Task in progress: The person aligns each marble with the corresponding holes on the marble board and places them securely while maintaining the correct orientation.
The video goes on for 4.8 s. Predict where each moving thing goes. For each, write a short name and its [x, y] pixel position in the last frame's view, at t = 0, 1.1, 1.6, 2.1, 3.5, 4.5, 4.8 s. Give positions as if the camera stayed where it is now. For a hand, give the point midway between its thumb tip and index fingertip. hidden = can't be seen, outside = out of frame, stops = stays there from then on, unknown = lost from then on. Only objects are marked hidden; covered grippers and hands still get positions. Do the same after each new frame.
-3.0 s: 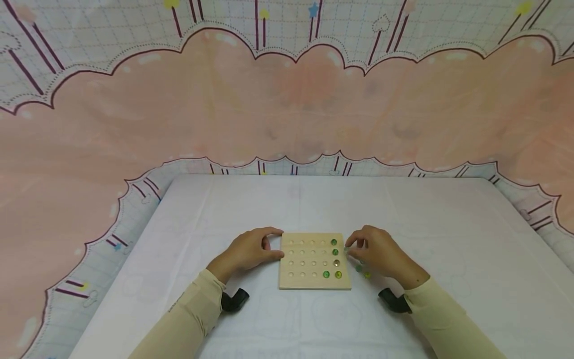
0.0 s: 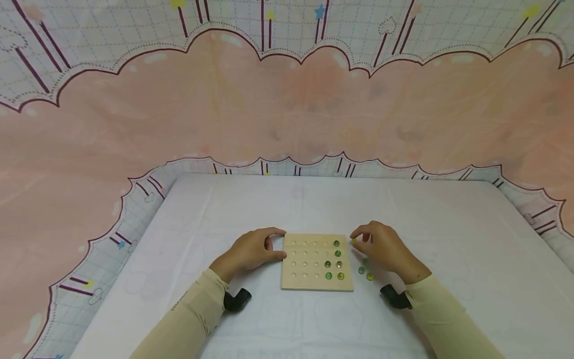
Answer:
yellow glass marble: [354, 243] [355, 244] [355, 244] [348, 246] [328, 251] stops
right hand: [346, 243] [350, 245] [349, 246] [343, 248] [322, 254] [340, 245] [349, 246]

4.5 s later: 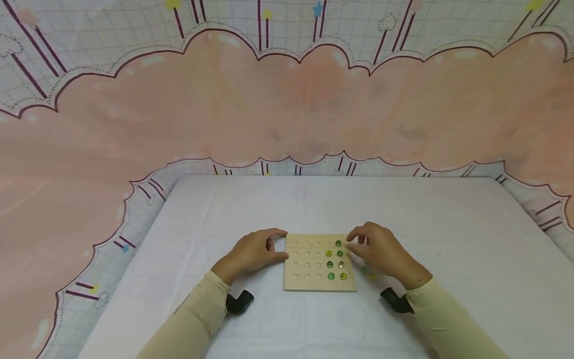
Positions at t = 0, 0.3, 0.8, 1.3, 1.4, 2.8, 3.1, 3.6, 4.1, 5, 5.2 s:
dark green glass marble: [367, 261] [367, 261] [367, 261] [367, 261] [367, 261] [368, 261] [368, 261] [362, 255] [350, 247] [332, 244] [330, 244]
right hand: [341, 246] [350, 246] [358, 248] [360, 253] [360, 254] [362, 263] [362, 263] [355, 257] [343, 248] [325, 245] [323, 245]

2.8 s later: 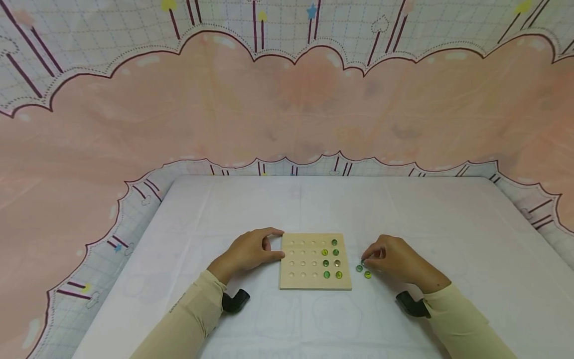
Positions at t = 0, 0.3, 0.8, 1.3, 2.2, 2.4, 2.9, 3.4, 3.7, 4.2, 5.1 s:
dark green glass marble: [363, 260] [363, 260] [358, 254] [345, 246] [328, 243] stops
right hand: [358, 262] [358, 262] [350, 256] [338, 248] [321, 244] [319, 245] [316, 245] [316, 240] [322, 243] [338, 250] [350, 265]

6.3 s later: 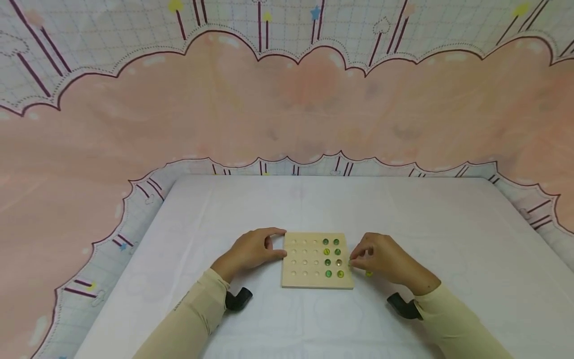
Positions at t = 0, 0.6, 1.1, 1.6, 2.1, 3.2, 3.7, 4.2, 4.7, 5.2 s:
green glass marble: [352, 263] [324, 269] [317, 273] stops
yellow-green glass marble: [369, 273] [369, 273] [369, 273] [369, 273] [369, 273] [369, 273] [369, 273] [368, 272] [359, 266] [336, 261]
right hand: [343, 263] [318, 270] [310, 275] [309, 276] [320, 271] [358, 272] [361, 274] [361, 274] [352, 268] [329, 263]

